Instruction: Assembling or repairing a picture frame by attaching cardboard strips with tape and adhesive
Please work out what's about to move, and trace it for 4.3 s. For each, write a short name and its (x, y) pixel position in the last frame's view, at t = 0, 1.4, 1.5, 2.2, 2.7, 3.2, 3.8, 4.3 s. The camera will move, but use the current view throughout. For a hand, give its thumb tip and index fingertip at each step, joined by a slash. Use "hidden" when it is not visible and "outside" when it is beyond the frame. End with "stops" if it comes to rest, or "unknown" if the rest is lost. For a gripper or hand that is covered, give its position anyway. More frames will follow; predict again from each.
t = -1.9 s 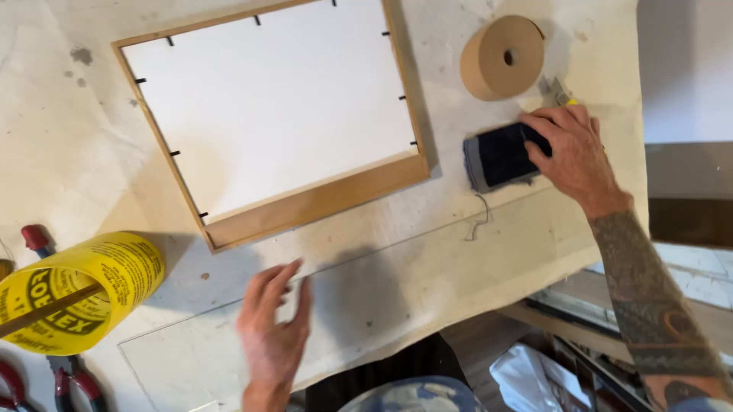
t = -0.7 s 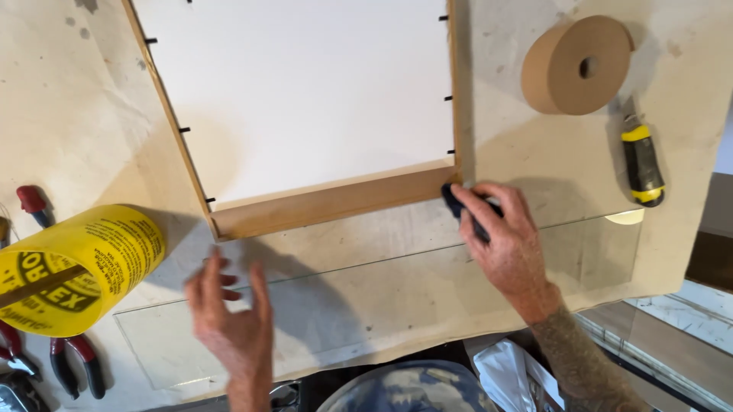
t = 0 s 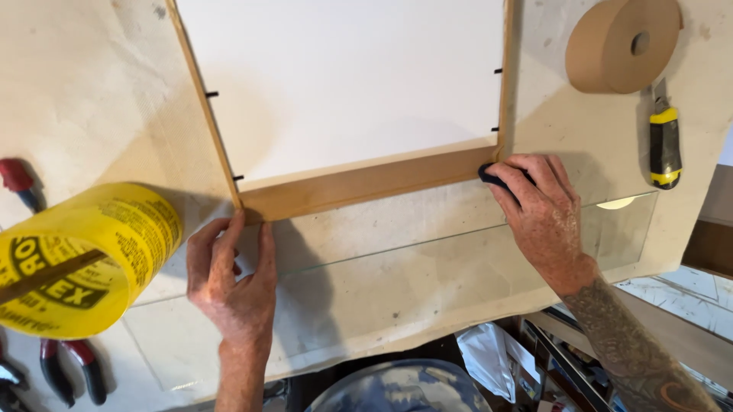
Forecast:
dark denim cloth: (504, 177) (298, 214) (254, 217) (511, 174) (394, 191) (300, 211) (345, 189) (399, 175)
left hand: (257, 220)/(240, 213) (258, 241)/(243, 209) (254, 242)/(240, 211) (249, 242)/(237, 208) (256, 247)/(230, 210) (252, 242)/(234, 207) (254, 245)/(235, 208) (247, 244)/(236, 207)
right hand: (489, 177)/(491, 166) (306, 219)/(294, 212) (262, 225)/(250, 220) (496, 174)/(501, 164) (388, 195)/(389, 185) (303, 223)/(288, 214) (360, 211)/(337, 189) (406, 196)/(392, 164)

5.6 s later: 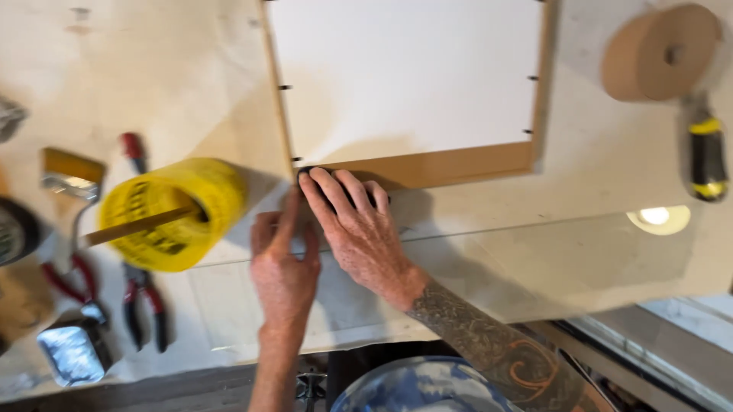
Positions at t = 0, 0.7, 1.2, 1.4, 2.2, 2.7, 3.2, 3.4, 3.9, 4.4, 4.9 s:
dark denim cloth: (323, 183) (335, 186) (330, 195) (468, 179) (477, 170) (364, 191) (347, 196) (326, 200) (373, 192) (349, 198) (318, 202)
right hand: (328, 210)/(300, 179) (344, 214)/(318, 187) (336, 214)/(311, 195) (479, 201)/(461, 174) (474, 193)/(471, 156) (373, 208)/(353, 186) (360, 213)/(332, 192) (338, 212)/(305, 193) (388, 207)/(359, 191) (356, 208)/(329, 200) (327, 219)/(296, 209)

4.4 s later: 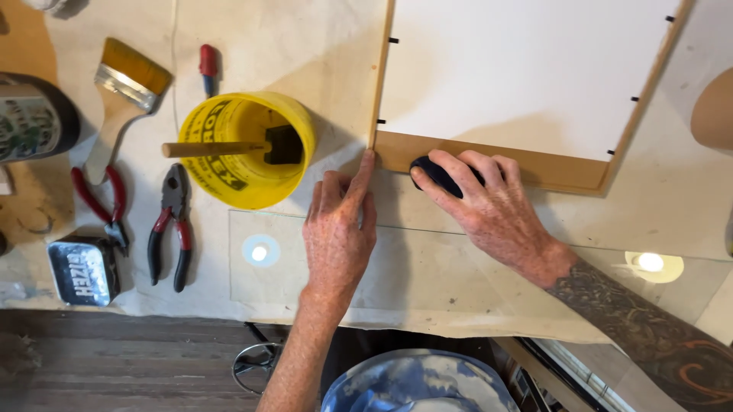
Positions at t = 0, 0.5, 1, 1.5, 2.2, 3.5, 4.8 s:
dark denim cloth: (442, 176) (429, 173) (676, 209) outside (699, 196) outside outside
wooden picture frame: (518, 55) (518, 55) (518, 55) (518, 55) (518, 55) (518, 55) outside
left hand: (364, 196)/(370, 155) (368, 193)/(374, 152) (370, 191)/(378, 154) (377, 187)/(384, 151) (389, 168)/(385, 150) (406, 202)/(402, 198) (559, 181)/(484, 139)
right hand: (447, 188)/(420, 173) (408, 193)/(380, 174) (612, 231)/(585, 193) (619, 229)/(619, 195) (604, 206)/(614, 194) (709, 220)/outside outside

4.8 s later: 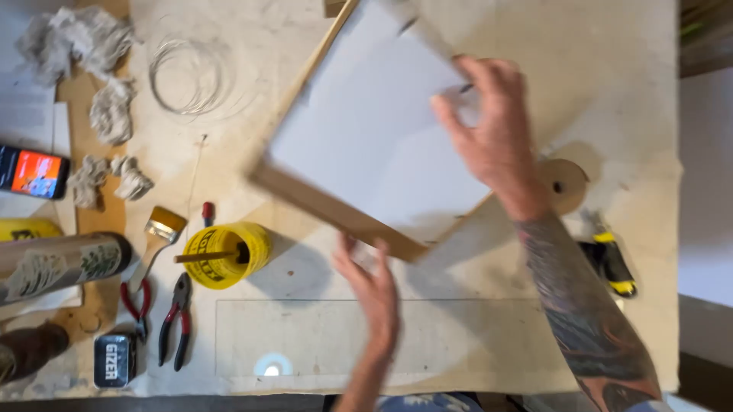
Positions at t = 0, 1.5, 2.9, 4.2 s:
wooden picture frame: (376, 128) (392, 205) stops
brown paper tape roll: (560, 187) (560, 187) (389, 288) (375, 266)
left hand: (379, 245)/(342, 229) (532, 218)/(546, 143) (369, 312)/(348, 270) (323, 277)/(314, 265)
right hand: (439, 99)/(455, 65) (543, 280)/(595, 255) (384, 317)/(388, 276) (371, 289)/(379, 253)

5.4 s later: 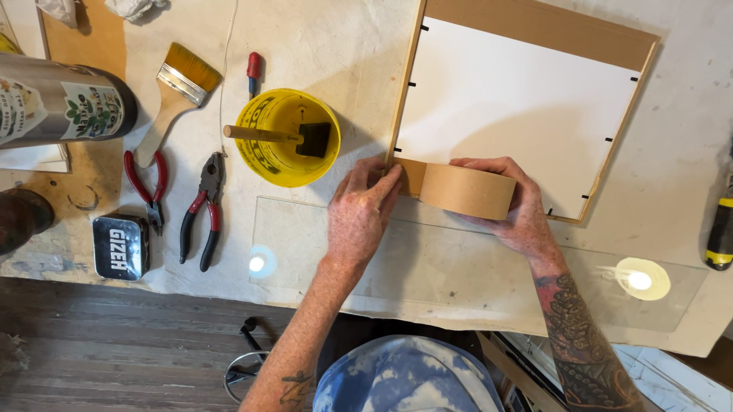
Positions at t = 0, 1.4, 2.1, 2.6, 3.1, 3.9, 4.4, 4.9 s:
brown paper tape roll: (467, 191) (492, 198) (683, 230) (670, 230) (679, 229) (673, 231) stops
left hand: (395, 181)/(398, 168) (392, 182)/(398, 169) (393, 187)/(401, 175) (392, 187)/(398, 176) (392, 182)/(404, 170) (381, 188)/(397, 176) (418, 194)/(429, 188) (420, 192)/(430, 187)
right hand: (449, 216)/(465, 167) (481, 223)/(497, 176) (662, 251)/(677, 209) (667, 265)/(695, 200) (589, 219)/(587, 214) (590, 218)/(587, 213) (586, 216)/(583, 212) (581, 216)/(589, 200)

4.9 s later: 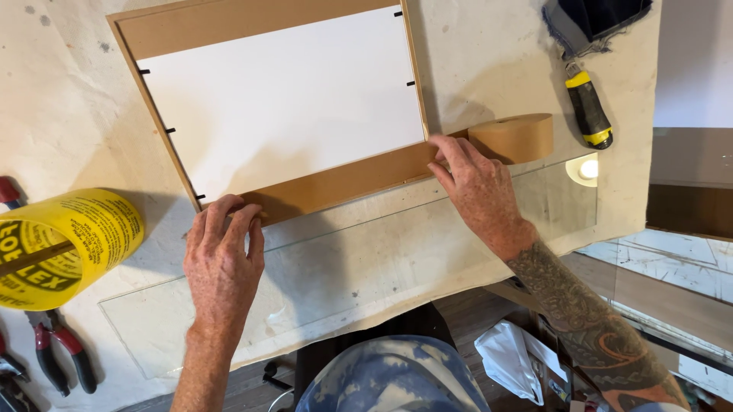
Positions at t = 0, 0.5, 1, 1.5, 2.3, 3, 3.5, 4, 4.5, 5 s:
brown paper tape roll: (513, 138) (523, 138) (527, 137) (526, 137) (525, 137) (503, 140) (533, 126) (544, 105) (576, 81) (572, 57)
left hand: (253, 220)/(255, 212) (251, 221)/(255, 211) (250, 222)/(255, 211) (250, 222)/(255, 211) (250, 220)/(254, 210) (277, 208)/(282, 190) (435, 174)/(432, 164) (540, 246)/(539, 240) (581, 168)/(559, 155) (579, 91)/(564, 75)
right hand: (430, 165)/(427, 146) (430, 151)/(439, 154) (427, 165)/(436, 154) (427, 165)/(430, 151) (425, 147)/(432, 148) (487, 139)/(506, 111) (530, 147)/(577, 91) (551, 81)/(527, 63) (599, 161)/(612, 119) (595, 83)/(584, 75)

